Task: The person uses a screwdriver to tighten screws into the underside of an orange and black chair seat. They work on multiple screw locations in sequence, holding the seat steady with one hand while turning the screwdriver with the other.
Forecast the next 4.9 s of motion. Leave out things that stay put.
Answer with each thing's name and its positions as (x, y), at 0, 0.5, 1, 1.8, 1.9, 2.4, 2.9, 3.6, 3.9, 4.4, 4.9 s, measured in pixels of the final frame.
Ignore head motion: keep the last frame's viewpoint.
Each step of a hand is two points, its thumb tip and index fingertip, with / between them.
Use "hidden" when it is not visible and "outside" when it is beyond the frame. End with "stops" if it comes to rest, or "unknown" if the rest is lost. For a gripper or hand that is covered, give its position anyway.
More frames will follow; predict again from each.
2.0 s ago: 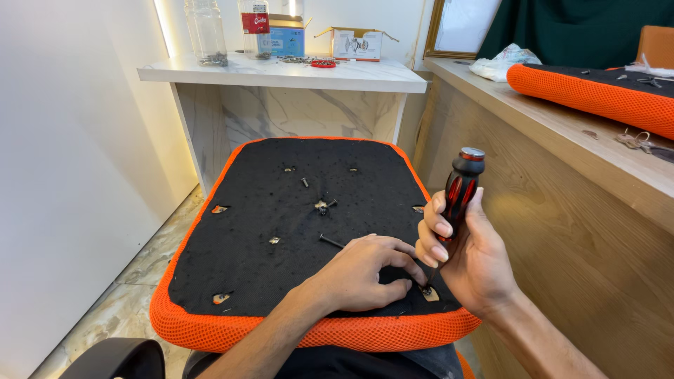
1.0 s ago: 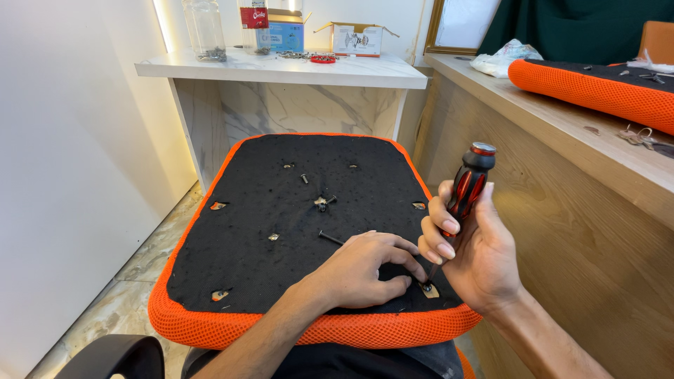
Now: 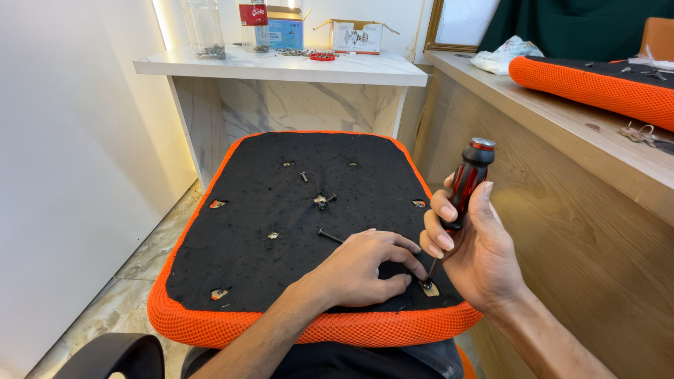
left hand: (404, 286)/(419, 281) (406, 286)/(421, 280) (407, 286)/(422, 280) (405, 285)/(423, 280) (405, 285)/(422, 280) (405, 285)/(422, 280) (407, 284)/(422, 280) (430, 295)/(421, 279) (429, 296)/(415, 287) (422, 294)/(423, 285) (404, 270)/(426, 270)
right hand: (494, 182)/(447, 186) (499, 178)/(444, 191) (496, 182)/(443, 189) (503, 175)/(448, 186) (500, 182)/(451, 185) (512, 168)/(453, 187) (508, 179)/(457, 181) (505, 177)/(450, 184) (502, 179)/(453, 179) (501, 161)/(445, 184) (501, 181)/(452, 185)

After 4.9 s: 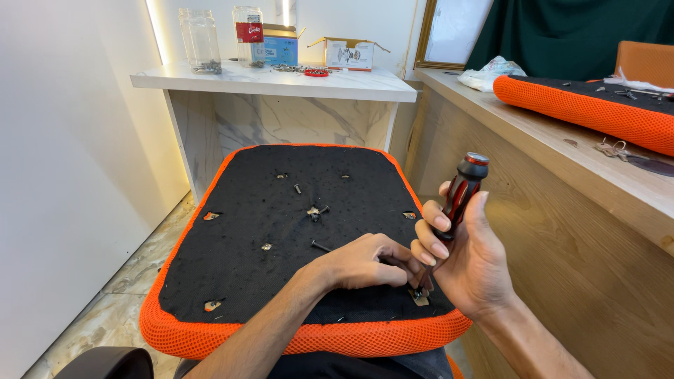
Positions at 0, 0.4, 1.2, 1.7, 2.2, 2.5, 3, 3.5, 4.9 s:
left hand: (397, 280)/(418, 281) (395, 283)/(421, 284) (396, 286)/(419, 284) (402, 292)/(418, 285) (405, 301)/(421, 290) (407, 305)/(423, 290) (415, 306)/(419, 289) (416, 306)/(420, 290) (393, 295)/(424, 289)
right hand: (489, 195)/(442, 198) (483, 194)/(437, 196) (490, 184)/(438, 208) (482, 199)/(439, 201) (482, 183)/(430, 204) (478, 194)/(430, 201) (477, 182)/(434, 203) (490, 194)/(437, 201) (485, 195)/(436, 198)

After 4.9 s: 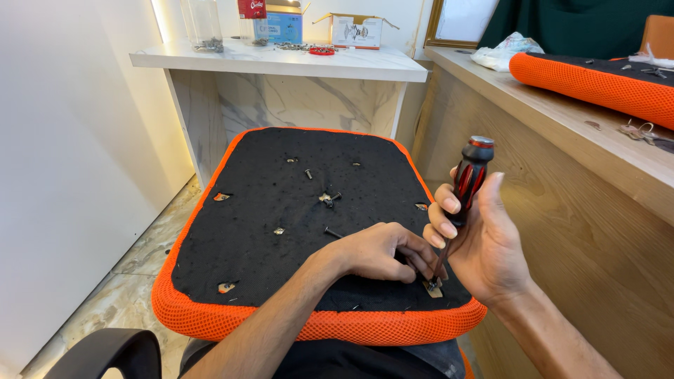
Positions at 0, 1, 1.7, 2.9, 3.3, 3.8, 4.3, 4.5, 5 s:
left hand: (405, 278)/(437, 273) (419, 288)/(432, 271) (427, 293)/(435, 278) (426, 290)/(432, 278) (426, 289)/(429, 277) (427, 290)/(432, 277) (426, 290)/(432, 274) (427, 291)/(433, 279) (405, 277)/(441, 263)
right hand: (505, 176)/(453, 180) (507, 179)/(453, 182) (496, 179)/(447, 184) (507, 166)/(450, 186) (520, 174)/(452, 185) (507, 170)/(452, 187) (527, 174)/(459, 185) (515, 163)/(455, 189) (512, 180)/(461, 187)

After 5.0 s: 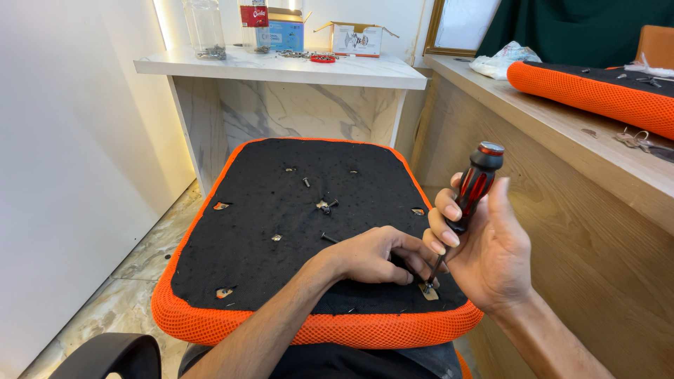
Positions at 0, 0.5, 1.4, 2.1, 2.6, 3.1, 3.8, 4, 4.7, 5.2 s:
red and black screwdriver: (468, 202) (474, 204) (473, 203) (474, 206) (472, 203) (470, 206) (471, 205) (461, 202) (450, 200) (455, 199)
left hand: (403, 283)/(439, 269) (399, 280)/(435, 272) (398, 278)/(432, 273) (399, 278)/(432, 275) (399, 278)/(431, 276) (401, 279)/(431, 277) (399, 278)/(431, 276) (400, 278)/(429, 276) stops
right hand: (509, 187)/(458, 194) (502, 172)/(460, 197) (519, 175)/(459, 189) (511, 170)/(456, 193) (526, 182)/(461, 185) (512, 169)/(450, 194) (497, 169)/(454, 203) (493, 189)/(447, 195) (475, 190)/(434, 197) (484, 180)/(436, 197)

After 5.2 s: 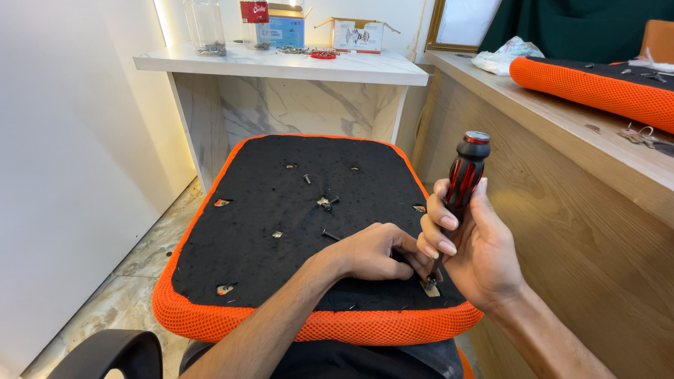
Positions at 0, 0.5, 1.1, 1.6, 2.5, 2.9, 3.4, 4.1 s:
left hand: (403, 275)/(426, 271) (402, 275)/(426, 270) (402, 276)/(424, 272) (402, 275)/(426, 269) (423, 289)/(428, 281) (427, 295)/(429, 285) (428, 291)/(427, 284) (425, 291)/(423, 284)
right hand: (488, 175)/(439, 192) (488, 179)/(443, 191) (484, 182)/(438, 193) (494, 180)/(444, 190) (502, 166)/(452, 189) (505, 179)/(448, 187) (497, 176)/(446, 187) (496, 169)/(446, 192)

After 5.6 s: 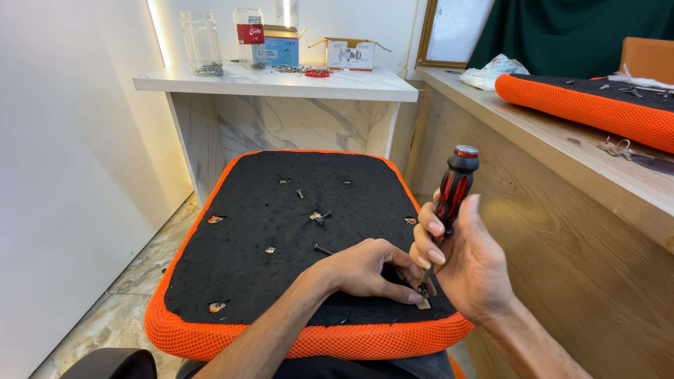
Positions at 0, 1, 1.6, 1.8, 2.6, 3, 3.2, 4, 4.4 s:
right hand: (478, 199)/(436, 205) (472, 204)/(438, 204) (490, 194)/(442, 202) (484, 182)/(437, 204) (487, 194)/(442, 202) (487, 192)/(437, 202) (493, 193)/(436, 205) (492, 183)/(443, 207) (492, 185)/(443, 207)

